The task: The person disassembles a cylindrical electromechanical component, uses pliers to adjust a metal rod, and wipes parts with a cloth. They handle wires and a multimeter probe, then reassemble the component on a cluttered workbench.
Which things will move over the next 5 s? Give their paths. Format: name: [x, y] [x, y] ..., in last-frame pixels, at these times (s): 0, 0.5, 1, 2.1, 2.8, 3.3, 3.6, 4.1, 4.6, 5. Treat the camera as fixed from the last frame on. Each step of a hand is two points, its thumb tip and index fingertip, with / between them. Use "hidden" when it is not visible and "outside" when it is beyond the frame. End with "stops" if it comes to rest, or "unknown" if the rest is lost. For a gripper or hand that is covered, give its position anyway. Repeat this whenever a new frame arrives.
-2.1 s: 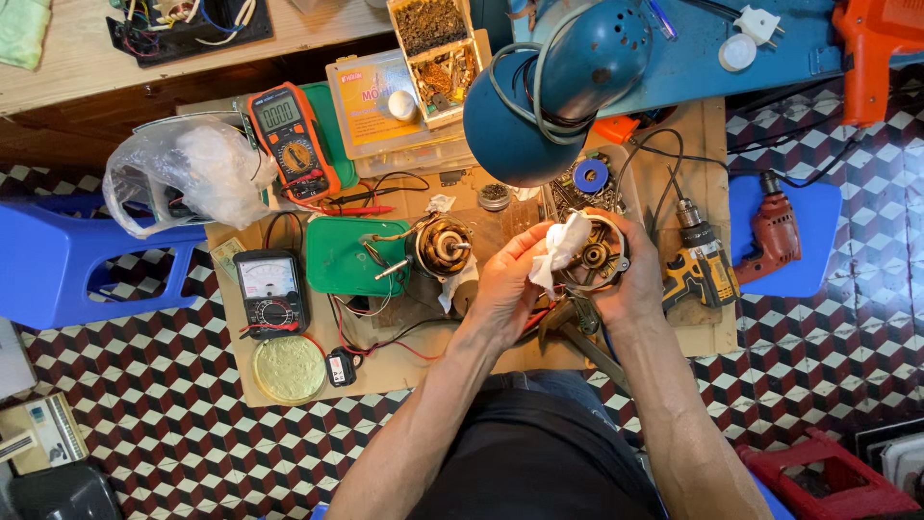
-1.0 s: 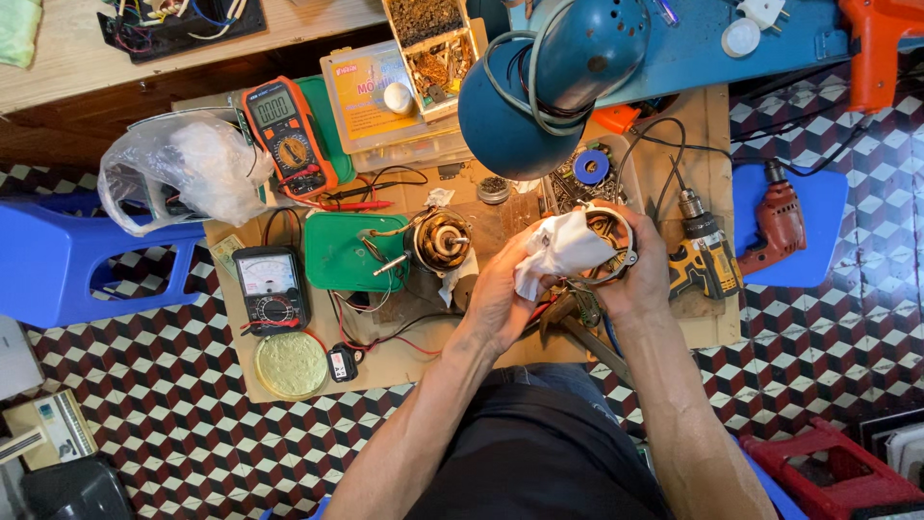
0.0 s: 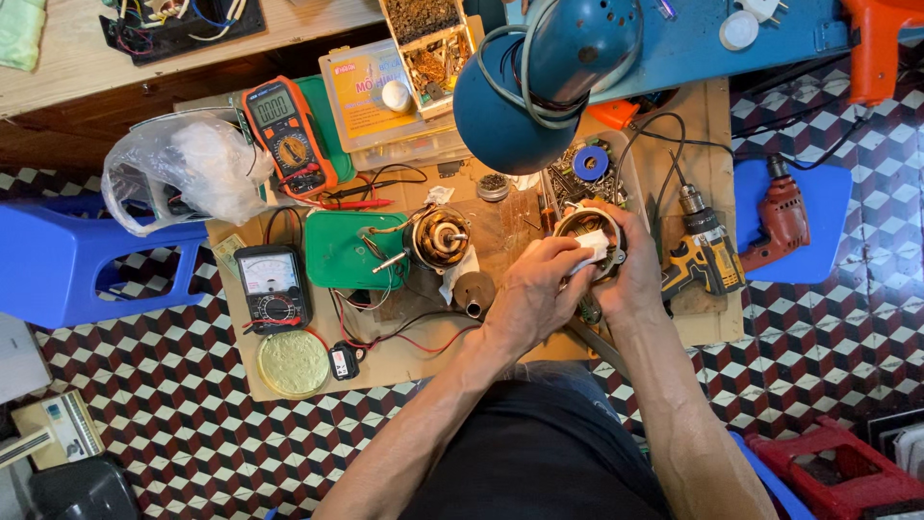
round metal motor end cover: [589, 241] [584, 251] [592, 250] [580, 269] [599, 259] [599, 262] [574, 259] [514, 246] stops
white wiping tissue: [589, 247] [580, 255] [593, 259] [567, 290] [522, 291] [537, 283] [538, 337] [525, 375] [517, 357] [564, 333]
left hand: [589, 274]/[589, 254] [578, 256]/[573, 246] [584, 274]/[583, 261] [580, 271]/[581, 272] [515, 282]/[521, 252] [536, 266]/[543, 259] [533, 329]/[546, 316] [519, 356]/[524, 350] [513, 340]/[513, 314] [547, 313]/[548, 283]
right hand: [616, 207]/[593, 202] [604, 215]/[582, 211] [607, 217]/[587, 212] [600, 240]/[575, 233] [629, 224]/[597, 210] [642, 223]/[596, 210] [591, 224]/[574, 222] [495, 244]/[502, 225] [559, 259]/[564, 239] [582, 318]/[579, 305]

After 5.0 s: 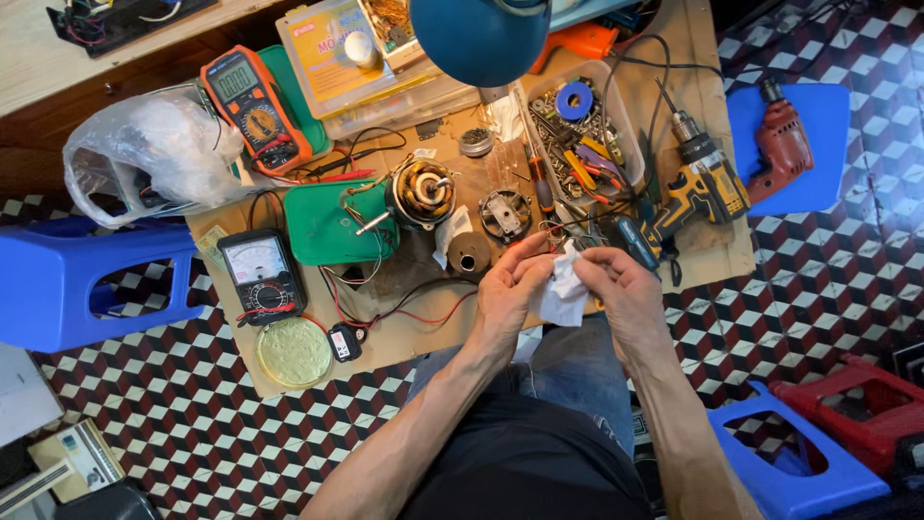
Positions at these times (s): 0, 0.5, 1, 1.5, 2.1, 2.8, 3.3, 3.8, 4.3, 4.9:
white wiping tissue: [564, 287] [582, 256] [597, 243] [600, 231] [615, 226] [613, 236] [604, 174] [596, 117] [758, 37] hidden
small twisted tissue piece: hidden hidden hidden hidden hidden hidden hidden [688, 219] [555, 256] [500, 298]
left hand: [544, 266]/[543, 239] [556, 247]/[565, 241] [575, 226]/[586, 220] [591, 212]/[591, 211] [612, 212]/[603, 212] [600, 241]/[604, 245] [619, 242]/[604, 243] [606, 119]/[570, 103] [548, 255]/[552, 257] [499, 287]/[500, 291]
right hand: [581, 268]/[578, 257] [614, 252]/[618, 217] [608, 215]/[595, 206] [604, 212]/[595, 210] [640, 196]/[634, 194] [646, 205]/[637, 201] [627, 245]/[617, 237] [692, 223]/[682, 212] [563, 267]/[556, 265] [614, 289]/[617, 280]

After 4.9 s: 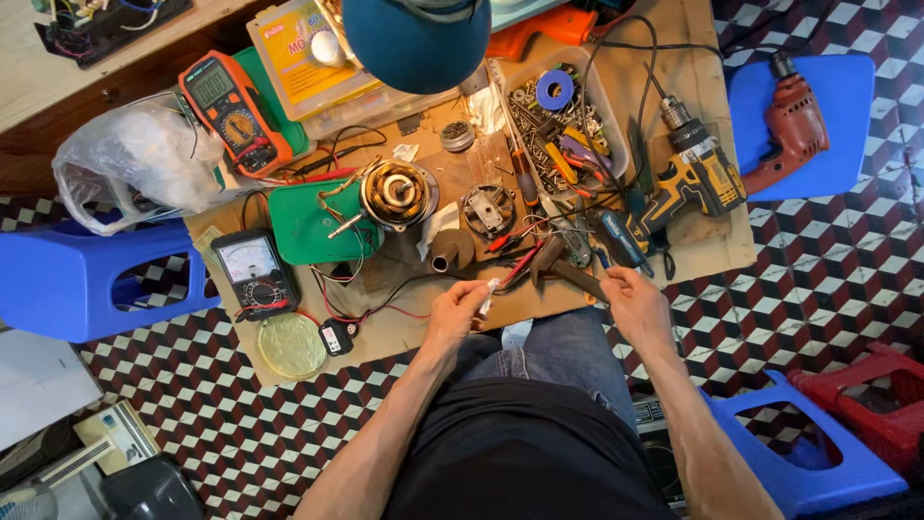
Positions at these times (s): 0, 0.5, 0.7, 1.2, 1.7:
small twisted tissue piece: [488, 296] [469, 299] [470, 306] [486, 304] [484, 274]
wooden-handled hammer: [579, 279] [590, 288] [578, 292] [625, 296] [841, 203]
left hand: [485, 286]/[489, 289] [464, 292]/[468, 298] [464, 300]/[471, 300] [480, 296]/[486, 299] [477, 268]/[483, 269]
right hand: [608, 285]/[613, 274] [617, 312]/[629, 289] [601, 325]/[612, 293] [618, 330]/[634, 296] [776, 216]/[772, 203]

